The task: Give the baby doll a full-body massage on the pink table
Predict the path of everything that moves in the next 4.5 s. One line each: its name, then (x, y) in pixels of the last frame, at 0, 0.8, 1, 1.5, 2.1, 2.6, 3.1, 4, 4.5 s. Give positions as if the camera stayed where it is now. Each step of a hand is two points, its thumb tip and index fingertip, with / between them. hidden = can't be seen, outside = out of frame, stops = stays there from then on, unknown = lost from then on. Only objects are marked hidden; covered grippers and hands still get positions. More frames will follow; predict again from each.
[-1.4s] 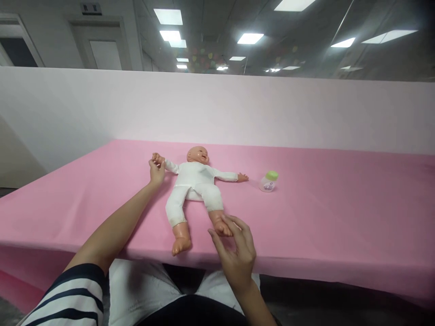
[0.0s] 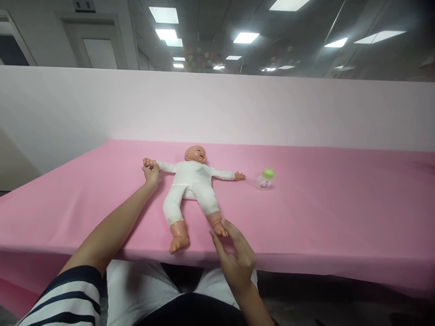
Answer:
left hand: (158, 160)/(151, 160) (173, 167)/(169, 159) (164, 161)/(155, 162) (158, 162)/(153, 164) (181, 175)/(183, 167) (159, 159)/(153, 159) unknown
right hand: (215, 230)/(220, 222) (203, 203)/(207, 191) (215, 220)/(221, 207) (217, 234)/(223, 221) (196, 196)/(198, 183) (219, 232)/(226, 218) (218, 231)/(224, 218) (215, 211)/(219, 197) (219, 236)/(223, 224)

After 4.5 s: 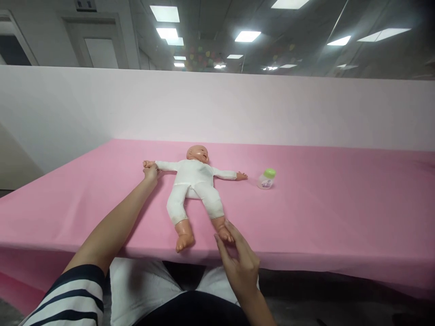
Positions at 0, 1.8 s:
right hand: (221, 235)/(225, 223) (250, 219)/(236, 211)

